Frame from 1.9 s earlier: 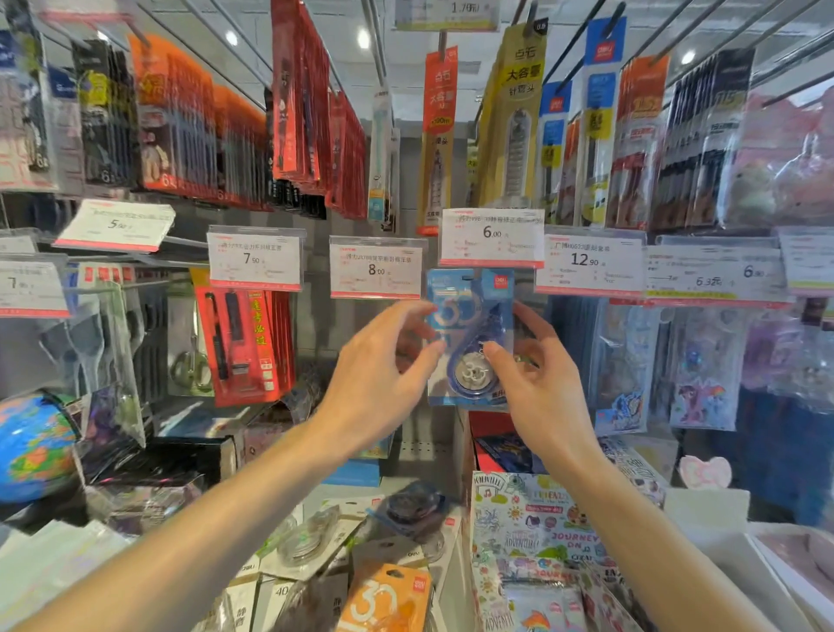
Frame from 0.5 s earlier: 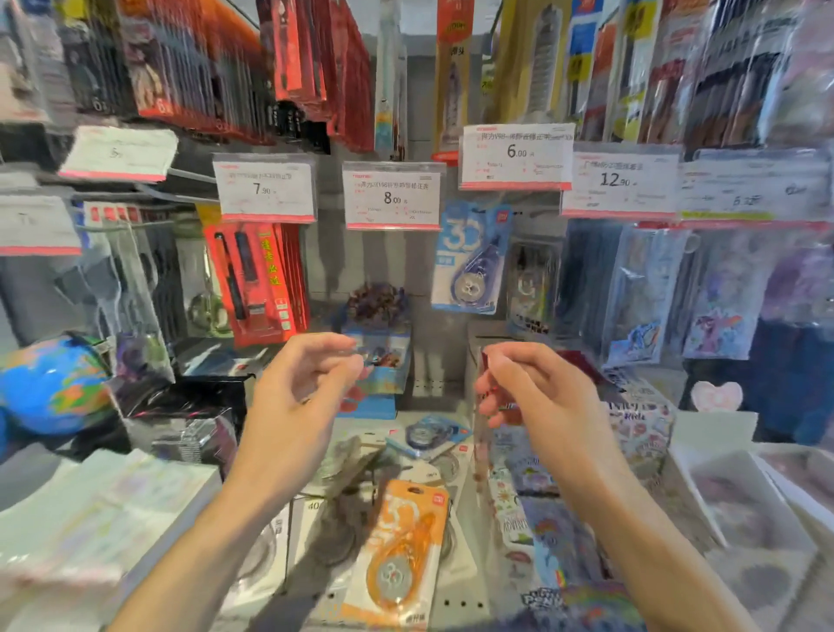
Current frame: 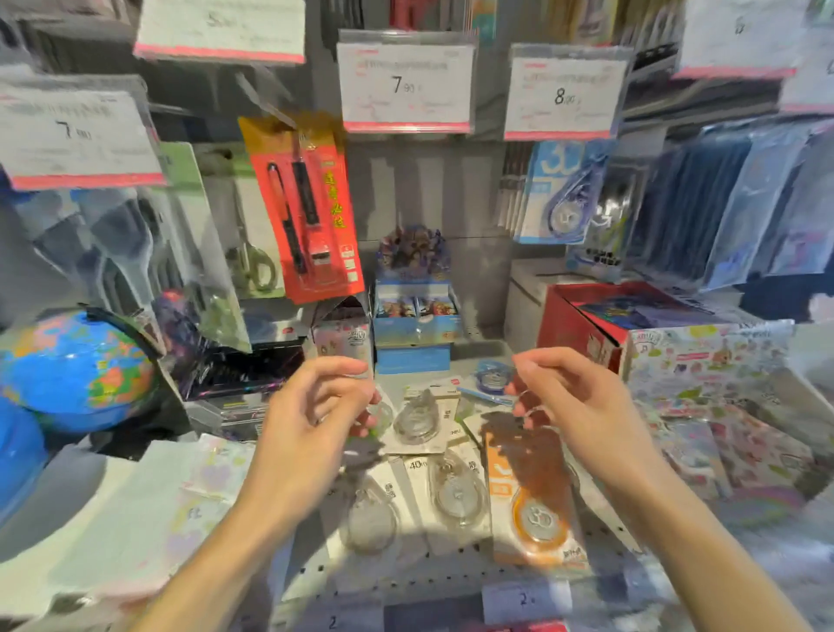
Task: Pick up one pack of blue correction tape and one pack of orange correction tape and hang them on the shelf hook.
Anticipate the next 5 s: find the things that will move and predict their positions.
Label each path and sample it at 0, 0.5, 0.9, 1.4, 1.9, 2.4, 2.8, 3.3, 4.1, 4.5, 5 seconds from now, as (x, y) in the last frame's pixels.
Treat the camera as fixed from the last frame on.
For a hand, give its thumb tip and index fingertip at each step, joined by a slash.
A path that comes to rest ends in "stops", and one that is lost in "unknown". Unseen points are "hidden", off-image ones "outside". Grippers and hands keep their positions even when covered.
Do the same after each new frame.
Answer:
blue correction tape pack: (493, 382) (493, 382) (493, 382) (486, 381) (480, 379) (459, 371) (455, 413) (452, 425) (444, 327) (588, 258) (692, 149)
orange correction tape pack: (532, 493) (532, 493) (532, 493) (532, 493) (532, 493) (532, 493) (532, 493) (531, 499) (546, 350) (697, 288) outside
left hand: (371, 386)/(366, 373) (394, 387)/(393, 375) (430, 417)/(411, 413) (428, 413)/(417, 398) (457, 356)/(465, 370) (452, 373)/(447, 356) (443, 431)/(440, 397) (444, 448)/(434, 413) (442, 365)/(413, 320) (581, 295)/(559, 249) (696, 186)/(648, 112)
right hand: (523, 366)/(512, 368) (483, 389)/(476, 393) (465, 423)/(464, 419) (475, 401)/(481, 369) (482, 391)/(481, 362) (478, 375)/(485, 354) (514, 442)/(532, 405) (510, 489)/(563, 446) (543, 345)/(555, 323) (686, 281)/(687, 261) (804, 220)/outside

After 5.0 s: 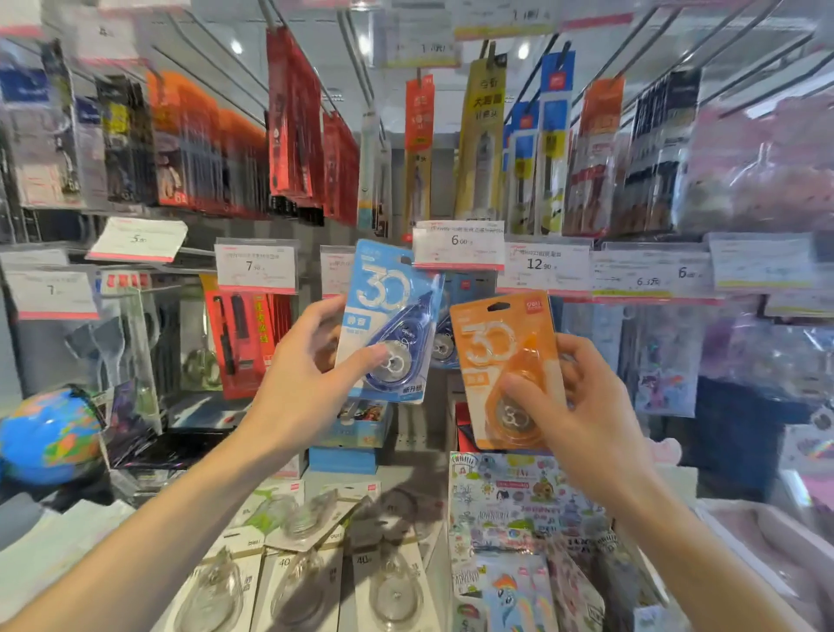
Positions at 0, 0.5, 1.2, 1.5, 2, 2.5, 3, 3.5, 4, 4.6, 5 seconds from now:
blue correction tape pack: (388, 322) (408, 324) (439, 334) (440, 333) (444, 322) (435, 319) (435, 319) hidden hidden hidden hidden
orange correction tape pack: (508, 370) (523, 313) (528, 318) (514, 359) (511, 396) (498, 391) (488, 383) (452, 342) (453, 339) (447, 331) (444, 325)
left hand: (389, 346)/(362, 297) (399, 347)/(380, 299) (429, 358)/(415, 321) (434, 356)/(421, 330) (443, 337)/(426, 319) (391, 356)/(389, 338) (416, 271)/(423, 236) (413, 249)/(419, 234) (405, 261)/(414, 242) (424, 332)/(411, 298) (424, 323)/(397, 296)
right hand: (506, 374)/(530, 343) (521, 307)/(548, 284) (529, 314)/(550, 288) (520, 361)/(536, 331) (514, 393)/(528, 368) (505, 386)/(516, 360) (493, 377)/(507, 352) (455, 340)/(473, 314) (456, 330)/(465, 310) (468, 321)/(470, 303) (456, 311)/(488, 296)

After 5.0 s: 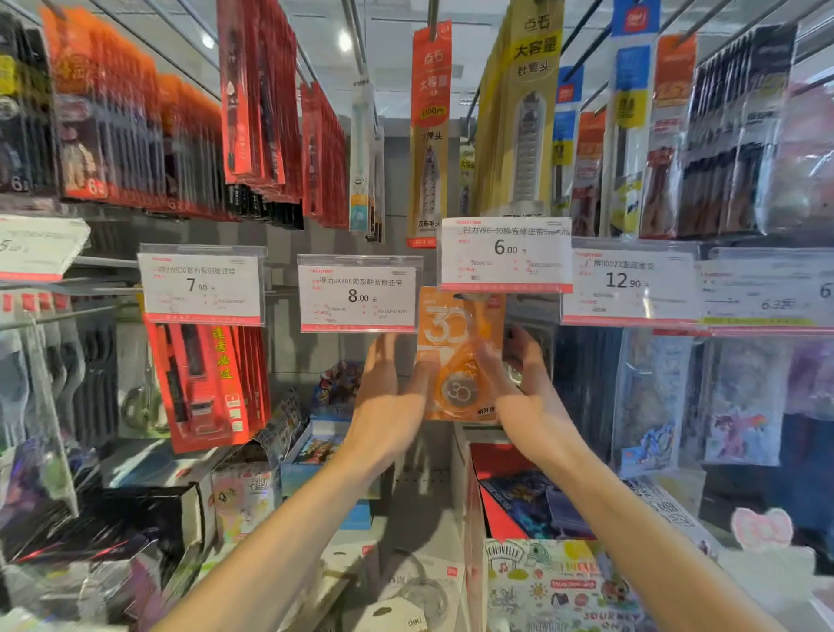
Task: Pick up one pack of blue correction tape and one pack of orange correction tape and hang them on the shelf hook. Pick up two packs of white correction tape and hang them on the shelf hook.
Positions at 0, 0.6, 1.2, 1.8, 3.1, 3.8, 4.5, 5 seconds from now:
white correction tape pack: outside outside outside outside (297, 610) (294, 554) (303, 592) (262, 565)
left hand: (436, 352)/(397, 317) (439, 348)/(415, 315) (411, 383)/(403, 365) (260, 569)/(260, 556) (284, 596)/(274, 606) (269, 578)/(269, 537) (281, 617)/(281, 563) (235, 597)/(240, 540)
right hand: (484, 341)/(515, 315) (492, 341)/(496, 326) (528, 390)/(523, 377) (479, 563)/(465, 562) (315, 606)/(326, 591) (317, 579)/(326, 534) outside outside/(404, 616)

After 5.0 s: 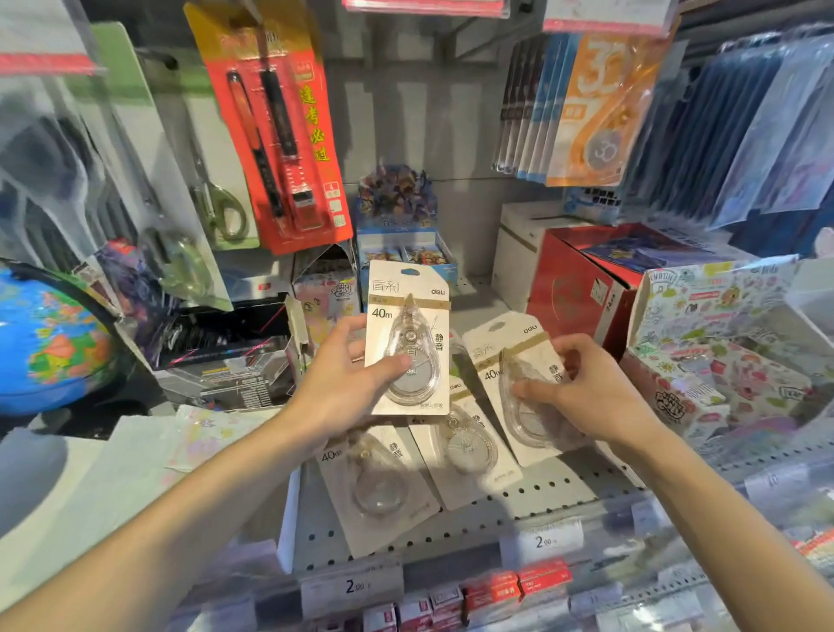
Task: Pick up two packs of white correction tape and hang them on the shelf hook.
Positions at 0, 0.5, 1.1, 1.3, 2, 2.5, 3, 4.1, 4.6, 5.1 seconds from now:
white correction tape pack: (408, 339) (406, 272) (542, 191) (534, 179) (588, 106) (577, 42) (551, 61) (535, 172) (624, 196) (635, 173)
white correction tape pack: (525, 388) (520, 293) (636, 219) (633, 191) (671, 131) (556, 139) (532, 139) hidden (454, 160) (454, 160)
left hand: (407, 359)/(382, 322) (409, 306)/(370, 251) (549, 230)/(512, 163) (547, 208)/(506, 139) (612, 148)/(553, 48) (600, 102)/outside (567, 118)/(525, 5) (541, 200)/(502, 153) (592, 149)/(592, 112) (563, 24)/outside
right hand: (511, 387)/(541, 353) (526, 296)/(541, 262) (662, 217)/(676, 175) (662, 174)/(680, 133) (723, 122)/(766, 45) (605, 118)/(619, 74) (588, 103)/(620, 25) (599, 159)/(587, 151) (679, 177)/(642, 157) (668, 171)/(668, 137)

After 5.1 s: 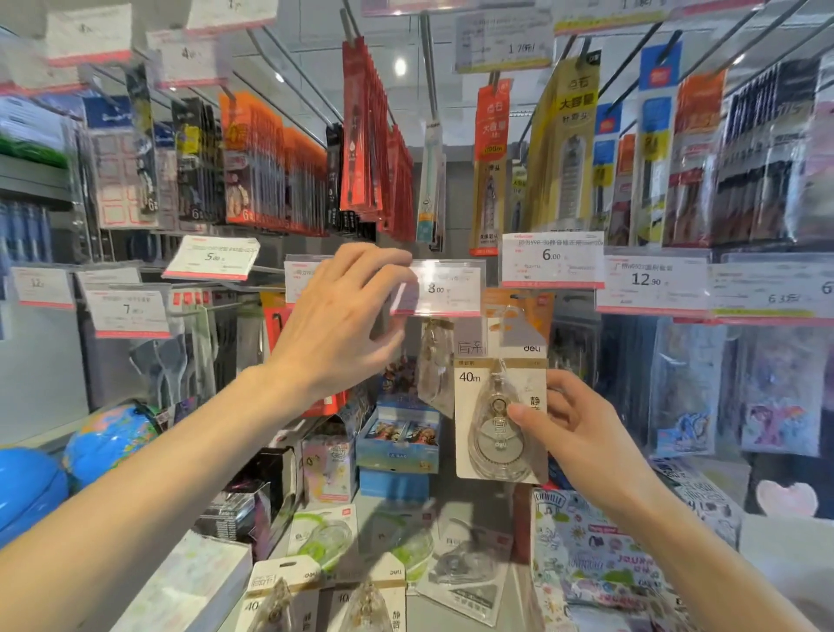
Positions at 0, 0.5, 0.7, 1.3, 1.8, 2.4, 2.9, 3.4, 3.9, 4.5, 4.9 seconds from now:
white correction tape pack: (500, 400) (454, 364) (446, 359) (440, 364) (442, 354) (443, 353) (441, 340) stops
white correction tape pack: (278, 606) (278, 606) (278, 606) (278, 606) (278, 606) (278, 606) (278, 606) (278, 606) (256, 631) (276, 577) (276, 502)
8.00 price tag: (439, 288) (440, 270) (441, 268) (441, 293) stops
left hand: (399, 317)/(405, 282) (401, 278)/(408, 254) (395, 275)/(405, 253) (396, 370)/(400, 344) (418, 335)/(400, 302) (419, 341)/(408, 312) (350, 429)/(350, 417) (261, 509)/(263, 496) (255, 559)/(272, 532) (246, 543)/(262, 523) (269, 527)/(289, 496)
right hand: (514, 404)/(518, 378) (464, 367)/(469, 344) (454, 359)/(467, 329) (453, 364)/(487, 308) (455, 368)/(471, 335) (462, 361)/(472, 326) (479, 434)/(471, 429) (387, 526)/(381, 526) (279, 589)/(314, 570) (295, 558)/(336, 521) (313, 494)/(343, 466)

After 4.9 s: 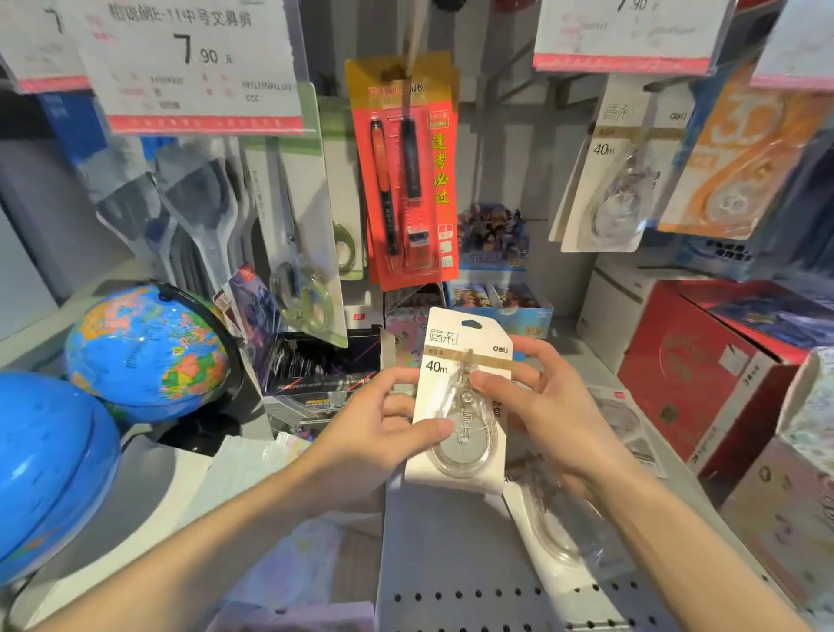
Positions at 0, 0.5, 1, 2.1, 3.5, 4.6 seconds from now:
white correction tape pack: (460, 400) (470, 420) (468, 412) outside outside outside
white correction tape pack: (563, 521) (561, 512) (563, 503) outside outside (742, 183)
8.00 price tag: (798, 46) (798, 46) (798, 46) (798, 46) outside (676, 65)
left hand: (451, 430)/(436, 386) (460, 441)/(448, 398) (456, 431)/(445, 389) (733, 295)/(714, 236) (803, 188)/(831, 71) (711, 245)/(686, 180)
right hand: (475, 381)/(494, 343) (541, 475)/(568, 458) (533, 496)/(562, 453) outside (795, 165)/(773, 127) (679, 186)/(678, 148)

